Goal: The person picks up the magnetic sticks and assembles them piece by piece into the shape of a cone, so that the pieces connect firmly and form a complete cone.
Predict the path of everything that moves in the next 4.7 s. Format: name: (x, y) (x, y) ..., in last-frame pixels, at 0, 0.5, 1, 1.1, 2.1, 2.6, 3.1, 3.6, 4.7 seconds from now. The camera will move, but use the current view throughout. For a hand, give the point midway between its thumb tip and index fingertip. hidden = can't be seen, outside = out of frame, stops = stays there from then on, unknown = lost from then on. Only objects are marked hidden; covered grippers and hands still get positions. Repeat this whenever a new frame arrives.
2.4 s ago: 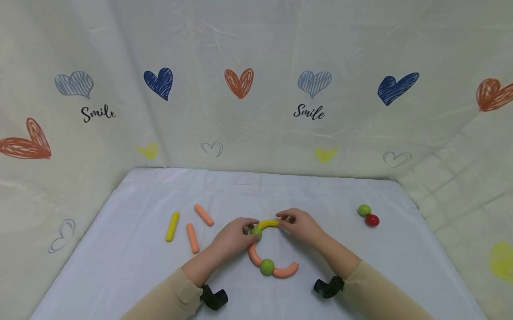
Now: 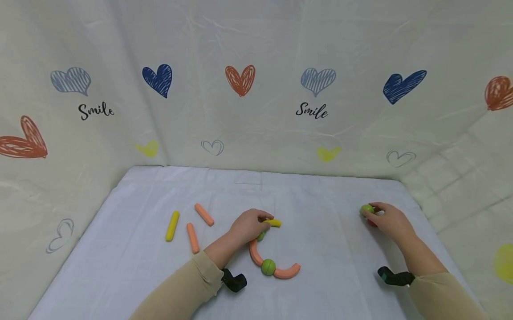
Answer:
green magnetic ball: (366, 211) (366, 207) (358, 202) (356, 202) (317, 224) (299, 229) (297, 227) (297, 227) (287, 226)
right hand: (375, 211) (372, 206) (363, 202) (362, 202) (323, 225) (305, 230) (303, 228) (301, 228) (293, 227)

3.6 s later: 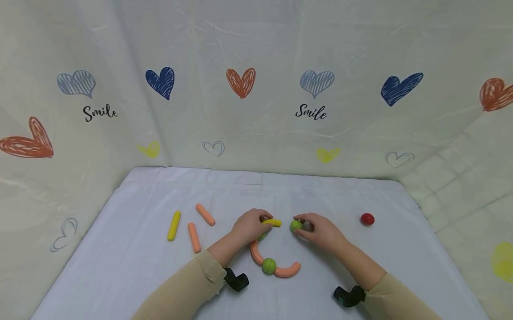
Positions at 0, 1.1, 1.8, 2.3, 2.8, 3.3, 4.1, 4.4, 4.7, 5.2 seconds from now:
green magnetic ball: (297, 227) (287, 226) (285, 224) (285, 224) (285, 225) (285, 224) (284, 224) (284, 225) stops
pink curved magnetic stick: (289, 271) (289, 271) (289, 271) (289, 271) (289, 271) (289, 271) (287, 270) (287, 270) (288, 267) (292, 261)
right hand: (301, 228) (293, 226) (291, 226) (291, 226) (296, 227) (301, 244) (299, 270) (299, 271) (300, 267) (302, 258)

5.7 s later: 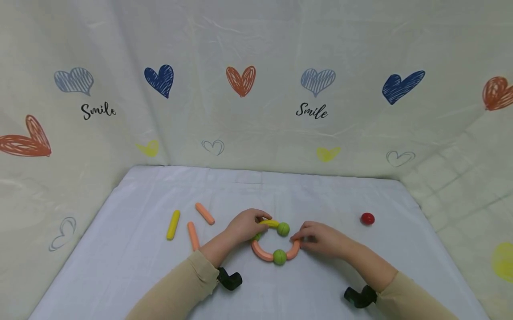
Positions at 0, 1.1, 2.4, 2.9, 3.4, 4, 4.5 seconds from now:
yellow curved magnetic stick: (269, 223) (269, 223) (269, 223) (269, 222) (267, 224) (262, 228) (260, 228)
green magnetic ball: (283, 229) (283, 228) (284, 227) (284, 227) (283, 226) (277, 224) (272, 222)
green magnetic ball: (257, 236) (257, 237) (257, 237) (258, 236) (257, 239) (256, 245) (256, 247)
green magnetic ball: (280, 257) (280, 256) (280, 258) (281, 258) (284, 258) (288, 255) (289, 251)
pink curved magnetic stick: (261, 253) (261, 253) (261, 253) (262, 253) (266, 256) (269, 259) (272, 259)
pink curved magnetic stick: (294, 250) (295, 248) (290, 244) (290, 244) (291, 241) (288, 236) (286, 232)
left hand: (276, 225) (277, 225) (277, 224) (277, 223) (273, 224) (269, 227) (267, 229)
right hand: (303, 245) (303, 244) (296, 239) (295, 240) (295, 239) (292, 233) (289, 230)

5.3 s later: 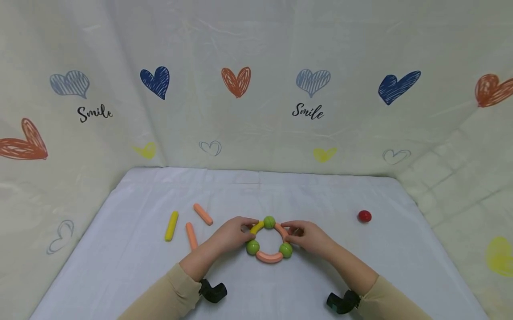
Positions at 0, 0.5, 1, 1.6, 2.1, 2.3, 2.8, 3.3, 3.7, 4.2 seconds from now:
pink straight magnetic stick: (204, 214) (204, 214) (204, 214) (204, 214) (205, 216) (206, 216) (208, 215) (212, 209) (215, 208) (216, 207)
left hand: (264, 230) (263, 230) (240, 217) (202, 207) (209, 209) (211, 208) (216, 209) (219, 209) (222, 208) (223, 206)

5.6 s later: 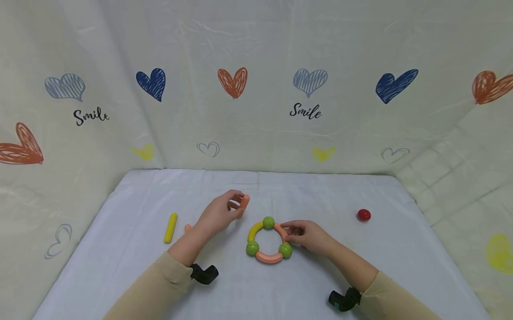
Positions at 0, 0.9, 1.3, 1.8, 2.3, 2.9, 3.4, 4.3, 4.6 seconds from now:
pink straight magnetic stick: (243, 205) (267, 208) stops
left hand: (251, 204) (275, 206) (277, 208) (278, 209) (279, 209) (274, 205) (250, 206) (202, 217) (195, 225)

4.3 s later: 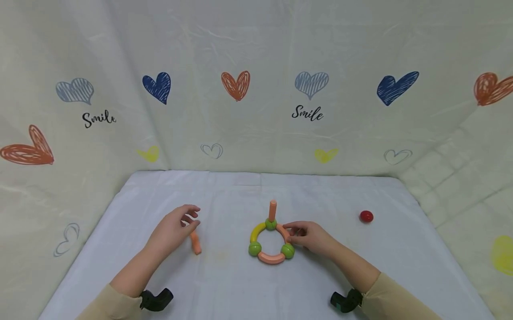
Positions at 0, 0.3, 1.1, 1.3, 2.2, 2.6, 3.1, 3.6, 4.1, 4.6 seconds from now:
pink straight magnetic stick: (195, 240) (195, 240) (195, 239) (195, 239) (201, 234) (204, 233) (209, 225) (226, 226) (244, 226) (254, 233)
left hand: (205, 217) (199, 225) (202, 235) (205, 234) (210, 235) (213, 232) (222, 223) (236, 225) (254, 226) (263, 232)

